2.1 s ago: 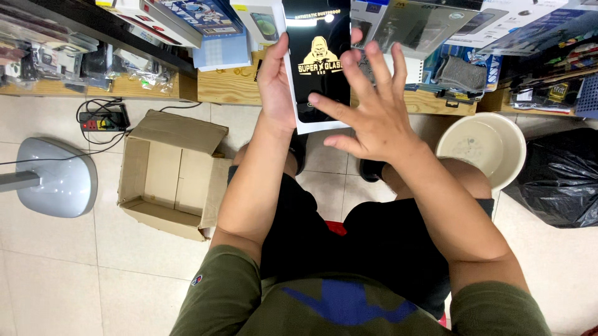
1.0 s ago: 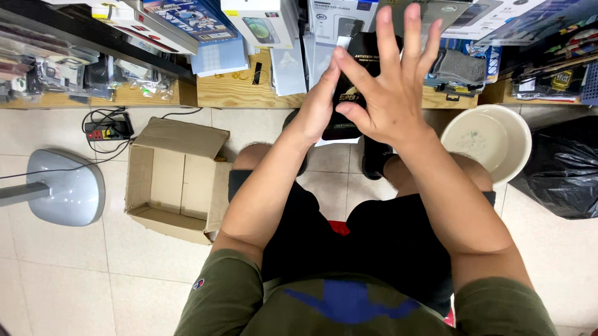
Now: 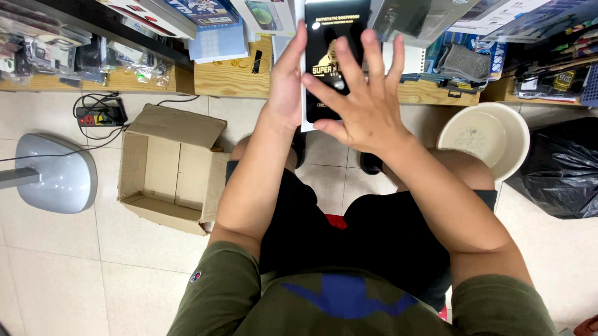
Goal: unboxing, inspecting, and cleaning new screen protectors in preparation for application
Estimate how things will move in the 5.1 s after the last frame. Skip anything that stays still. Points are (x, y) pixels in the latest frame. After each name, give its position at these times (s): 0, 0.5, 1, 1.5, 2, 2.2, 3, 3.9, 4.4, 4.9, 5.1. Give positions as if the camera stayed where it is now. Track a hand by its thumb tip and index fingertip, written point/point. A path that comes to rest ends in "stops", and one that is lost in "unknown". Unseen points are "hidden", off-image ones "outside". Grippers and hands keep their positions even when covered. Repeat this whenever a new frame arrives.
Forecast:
black Super Glass screen protector: (333, 58) (301, 48) (314, 50) (357, 74) (362, 78) (351, 74) (355, 72) (345, 60) (355, 75) (344, 99) (332, 110)
white translucent sleeve: (307, 117) (298, 116) (315, 117) (335, 133) (346, 136) (340, 132) (350, 132) (343, 127) (335, 137) (336, 149) (308, 38)
grey cleaning cloth: (464, 63) (464, 63) (464, 63) (464, 63) (464, 63) (465, 62) (466, 62) (472, 67) (478, 10) (349, 44) (338, 69)
left hand: (305, 25)/(351, 19) (259, 10)/(324, 7) (273, 15)/(340, 12) (330, 42)/(378, 48) (336, 48)/(382, 51) (325, 42)/(380, 41) (327, 40)/(378, 40) (310, 28)/(373, 26) (328, 45)/(383, 48) (331, 70)/(359, 59) (313, 64)/(343, 57)
right hand: (316, 132)/(307, 77) (315, 145)/(303, 100) (336, 134)/(320, 84) (391, 80)/(398, 16) (395, 74)/(408, 3) (463, 69)/(473, 35) (441, 86)/(452, 59) (484, 66)/(483, 58) (476, 23)/(467, 43) (352, 70)/(343, 45) (332, 88)/(324, 71)

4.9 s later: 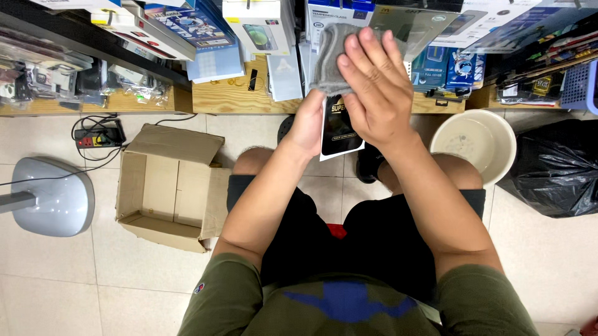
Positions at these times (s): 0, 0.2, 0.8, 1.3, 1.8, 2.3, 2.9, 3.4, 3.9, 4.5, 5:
black Super Glass screen protector: (342, 108) (331, 119) (298, 59) (344, 85) (325, 75) (298, 57) (347, 94) (345, 84) (311, 73) (340, 102) (313, 70)
white translucent sleeve: (336, 155) (307, 54) (333, 82) (315, 51) (291, 39) (301, 121) (337, 58) (315, 52) (340, 102) (330, 108) (273, 41)
grey cleaning cloth: (346, 58) (336, 80) (311, 139) (398, 58) (361, 85) (335, 123) (379, 61) (336, 94) (307, 153) (363, 56) (327, 106)
left hand: (329, 83)/(354, 72) (312, 77)/(340, 70) (262, 35)/(318, 24) (319, 58)/(362, 54) (295, 51)/(325, 41) (257, 31)/(313, 17) (339, 67)/(348, 57) (324, 63)/(352, 65) (276, 41)/(330, 32) (338, 68)/(361, 60) (278, 44)/(334, 37)
right hand: (349, 81)/(340, 59) (331, 98)/(323, 82) (317, 149)/(302, 143) (402, 45)/(418, 30) (354, 74)/(370, 61) (331, 112)/(350, 109) (384, 47)/(389, 44) (352, 81)/(341, 76) (313, 136)/(310, 136) (352, 68)/(353, 50) (303, 129)/(292, 116)

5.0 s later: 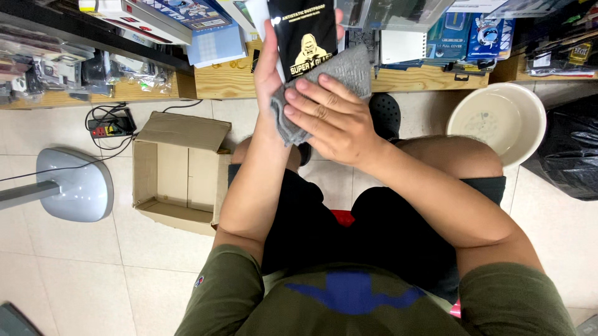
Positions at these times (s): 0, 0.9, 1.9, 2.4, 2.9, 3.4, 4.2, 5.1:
black Super Glass screen protector: (308, 51) (298, 48) (278, 39) (291, 44) (310, 60) (316, 59) (329, 68) (331, 72)
white translucent sleeve: (263, 21) (330, 92) (317, 85) (307, 110) (341, 117) (346, 111) (289, 17) (293, 21)
grey cleaning cloth: (322, 93) (387, 61) (303, 134) (325, 135) hidden hidden hidden (379, 18)
left hand: (268, 24)/(331, 12) (254, 17)/outside (229, 10)/outside (239, 13)/outside (262, 21)/(339, 12) (269, 27)/(340, 17) (288, 37)/(359, 36) (289, 39)/(365, 38)
right hand: (298, 119)/(286, 106) (401, 53)/(395, 42) (294, 152)/(278, 147) (311, 114)/(318, 117) (339, 75)/(336, 81) (362, 54)/(355, 67) (370, 38)/(370, 59) (371, 42)/(367, 51)

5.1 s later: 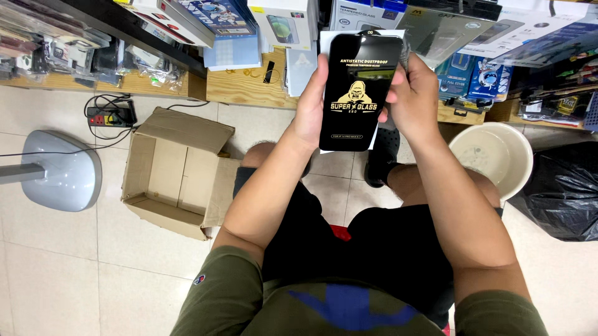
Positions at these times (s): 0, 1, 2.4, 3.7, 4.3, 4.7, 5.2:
black Super Glass screen protector: (356, 93) (347, 77) (384, 125) (478, 78) (416, 71) (388, 108) hidden
white translucent sleeve: (328, 43) (318, 30) (377, 176) (389, 146) (387, 120) (383, 117) (346, 56)
grey cleaning cloth: (404, 51) (510, 86) (496, 83) stops
left hand: (322, 59)/(391, 67) (316, 43)/(374, 40) (371, 77)/(419, 104) (405, 127)/(396, 136) (389, 84)/(387, 99) (382, 78)/(379, 91) (320, 39)/(318, 24)
right hand: (392, 71)/(387, 79) (512, 85)/(511, 80) (431, 105)/(406, 36) (549, 54)/(471, 32) (484, 42)/(418, 27) (448, 43)/(395, 56) (361, 97)/(375, 93)

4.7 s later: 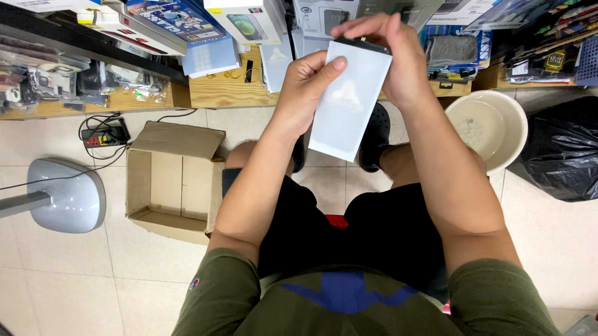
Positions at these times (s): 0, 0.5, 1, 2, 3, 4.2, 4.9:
white translucent sleeve: (349, 101) (306, 45) (343, 53) (347, 31) (344, 45) (336, 15) (316, 92)
left hand: (342, 61)/(343, 75) (273, 31)/(270, 16) (330, 51)/(289, 51) (299, 40)/(287, 37) (334, 47)/(294, 52) (264, 25)/outside (264, 28)/(243, 15)
right hand: (396, 16)/(350, 38) (330, 83)/(344, 78) (342, 47)/(396, 43) (383, 23)/(403, 15) (340, 44)/(392, 39) (366, 45)/(368, 30) (334, 99)/(337, 102)

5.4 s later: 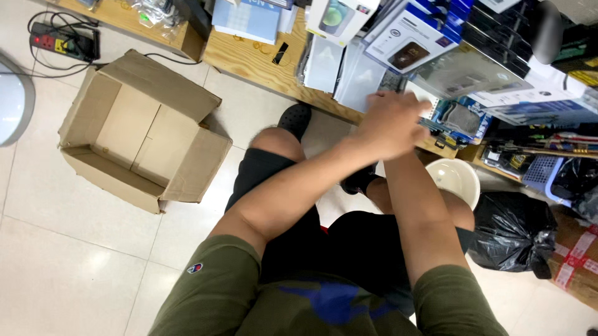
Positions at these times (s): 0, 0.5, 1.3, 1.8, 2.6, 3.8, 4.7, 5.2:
white translucent sleeve: (322, 65) (322, 65) (324, 59) (347, 94) (437, 82) (429, 161) (395, 193) (441, 77)
black Super Glass screen protector: hidden hidden hidden hidden (462, 87) (550, 141) (469, 149) (452, 138)
left hand: (421, 119)/(427, 103) (447, 212)/(428, 202) (440, 191)/(410, 189) (464, 171)/(467, 168) (439, 60)/(488, 83) (434, 134)/(455, 149) (447, 111)/(485, 139) (442, 107)/(479, 131)
right hand: (370, 95)/(372, 93) (314, 97)/(317, 63) (319, 80)/(320, 80) (360, 105)/(363, 111) (426, 143)/(441, 134) (588, 162)/(592, 106) (557, 124)/(546, 97) (515, 92)/(506, 94)

